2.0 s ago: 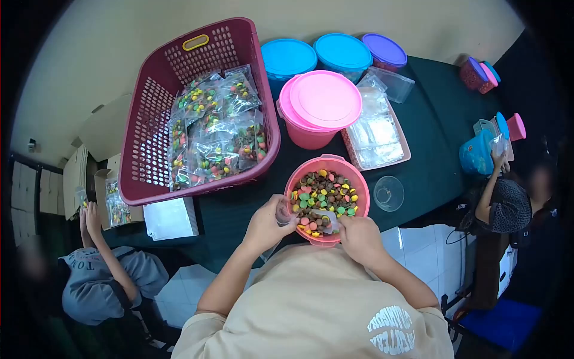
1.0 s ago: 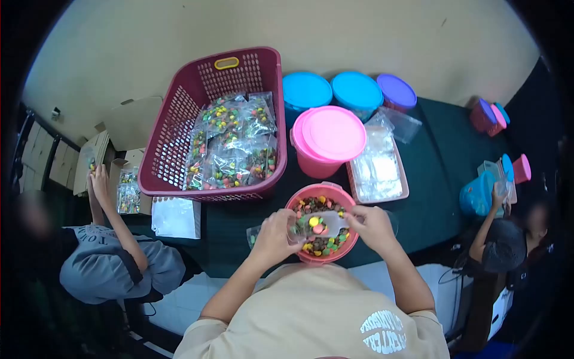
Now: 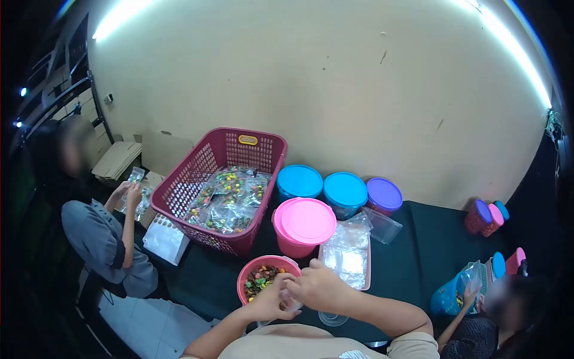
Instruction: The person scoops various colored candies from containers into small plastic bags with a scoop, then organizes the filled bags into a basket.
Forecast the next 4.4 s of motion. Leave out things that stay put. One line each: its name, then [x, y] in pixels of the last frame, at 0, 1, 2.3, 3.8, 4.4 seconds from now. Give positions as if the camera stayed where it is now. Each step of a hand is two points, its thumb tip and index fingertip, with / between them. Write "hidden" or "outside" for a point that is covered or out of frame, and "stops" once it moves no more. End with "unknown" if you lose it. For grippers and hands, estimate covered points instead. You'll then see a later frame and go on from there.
translucent plastic scoop: [306, 298] [346, 305] [340, 311] stops
round pink lid: [309, 221] [309, 221] [309, 225] [257, 286] [257, 286]
small clear zip bag: [285, 305] [262, 292] [246, 292] [213, 189] [228, 184]
left hand: [300, 313]/[297, 279] [269, 290]/[264, 272] [215, 272]/[222, 253] [206, 171]/[215, 159] [225, 168]/[229, 167]
right hand: [294, 294]/[300, 290] [357, 292]/[365, 295] [313, 253]/[314, 248] [212, 187]/[220, 180] [234, 166]/[237, 169]

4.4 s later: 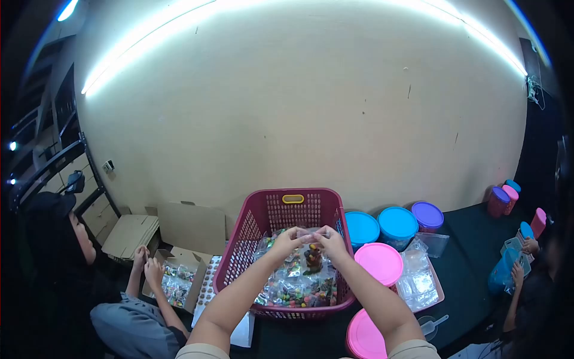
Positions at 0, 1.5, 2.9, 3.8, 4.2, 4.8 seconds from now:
small clear zip bag: [312, 252] [300, 258] [302, 260] [298, 257] [300, 254] [306, 247]
left hand: [309, 237]/[309, 234] [298, 249]/[295, 247] [301, 250]/[298, 249] [293, 240]/[291, 241] [296, 246]/[293, 244] [297, 239]/[293, 238]
right hand: [313, 232]/[314, 234] [311, 251]/[313, 248] [305, 254]/[309, 250] [312, 249]/[316, 247] [309, 250]/[313, 249] [304, 247]/[309, 245]

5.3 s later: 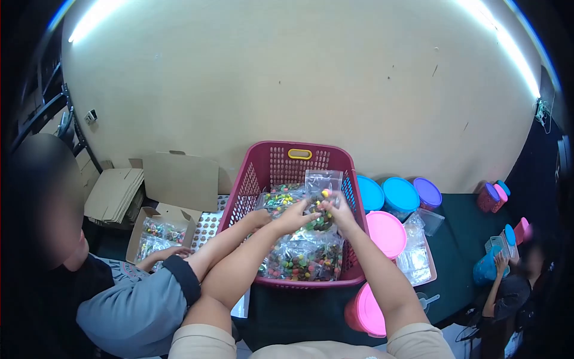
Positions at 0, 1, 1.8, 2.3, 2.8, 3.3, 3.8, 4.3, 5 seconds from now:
round pink lid: [370, 311] [370, 311] [370, 311] [370, 311] [384, 303] stops
small clear zip bag: [321, 199] [323, 201] [401, 153] [312, 215] hidden hidden hidden hidden hidden
left hand: [320, 216]/[317, 201] [316, 214]/[311, 202] [298, 180]/[287, 164] [301, 219]/[298, 208] [383, 321]/[391, 309] [400, 298]/[400, 289] [388, 302]/[384, 290] stops
right hand: [322, 200]/[326, 194] [324, 200]/[325, 193] [357, 185]/[364, 168] [350, 231]/[337, 213] [388, 324]/[392, 306] [416, 317]/[418, 301] [420, 291]/[422, 278] [400, 280]/[404, 270] [418, 281]/[420, 278]

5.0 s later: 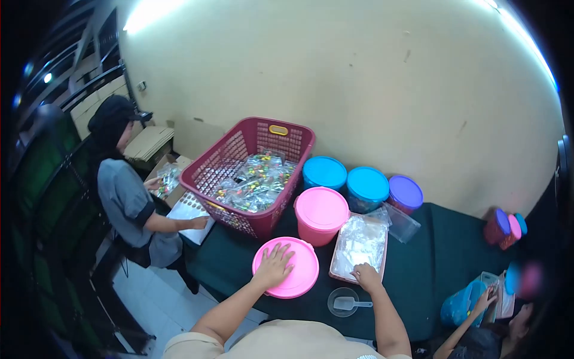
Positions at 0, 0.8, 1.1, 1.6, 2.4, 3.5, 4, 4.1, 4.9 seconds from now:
round pink lid: [285, 267] [285, 267] [285, 267] [285, 267] [285, 267] [285, 267] [285, 265] [286, 263] [320, 210]
small clear zip bag: hidden [319, 269] [319, 248] [258, 251] [261, 255] [245, 253] [254, 264] [253, 262] [247, 279]
left hand: [293, 268]/[293, 251] [295, 268]/[299, 267] [276, 258]/[278, 260] [279, 277]/[281, 235] [268, 278]/[275, 248] [256, 266]/[261, 251] [258, 271]/[262, 252] [258, 271]/[261, 252] [257, 272]/[249, 260]
right hand: [350, 274]/[356, 273] [331, 264]/[340, 254] [327, 257]/[329, 252] [277, 266]/[282, 269] [259, 260]/[264, 267] [269, 268]/[276, 261] [299, 271]/[321, 260] [306, 267]/[322, 256] [353, 299]/[361, 288]

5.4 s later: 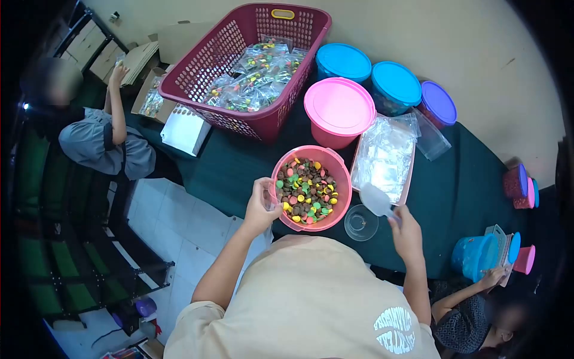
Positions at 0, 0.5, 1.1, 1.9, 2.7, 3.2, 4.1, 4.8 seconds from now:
translucent plastic scoop: [379, 202] [300, 201] [321, 217] [329, 198] [332, 204] [326, 208] [314, 204] [297, 195]
small clear zip bag: [270, 202] [271, 207] [283, 204] [274, 206] [311, 212] [317, 220] [263, 210] [262, 201]
left hand: [281, 205]/[271, 180] [281, 212]/[275, 186] [290, 210]/[285, 182] [283, 214]/[269, 183] [320, 229]/[325, 185] [324, 224]/[334, 181] [276, 206]/[261, 178] [276, 193]/[265, 171]
right hand: [391, 219]/[397, 214] [325, 213]/[316, 206] [333, 223]/[335, 220] [350, 195]/[350, 197] [347, 203]/[351, 195] [341, 209]/[338, 201] [331, 200]/[328, 194] [309, 202]/[312, 200]

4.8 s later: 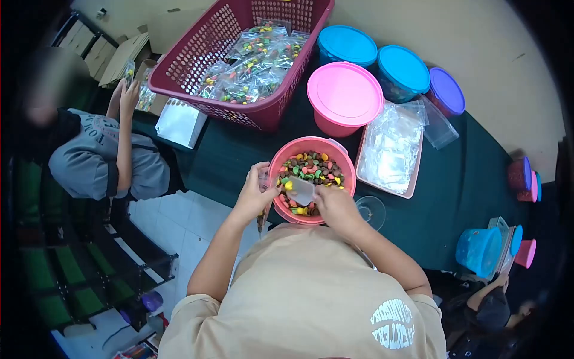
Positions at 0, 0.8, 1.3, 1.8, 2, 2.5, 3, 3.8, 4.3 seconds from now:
translucent plastic scoop: [302, 191] [322, 202] [301, 191] [292, 183] [280, 180] [328, 170] [334, 156] [347, 180] [343, 186]
small clear zip bag: [265, 197] [259, 173] [264, 169] [252, 167] [247, 171] [297, 165] [318, 163] [308, 172] [298, 169]
left hand: [280, 189]/[267, 165] [270, 174]/[280, 150] [263, 186]/[281, 157] [258, 179]/[273, 140] [266, 198]/[293, 158] [297, 187]/[319, 146] [321, 182]/[341, 143] [318, 191]/[347, 153] [305, 196]/[345, 158]
right hand: [315, 198]/[318, 195] [339, 216]/[340, 210] [311, 202]/[313, 203] [311, 190]/[317, 195] [297, 175]/[306, 176] [346, 167]/[352, 176] [348, 163]/[355, 162] [361, 185]/[370, 190] [351, 197]/[362, 199]

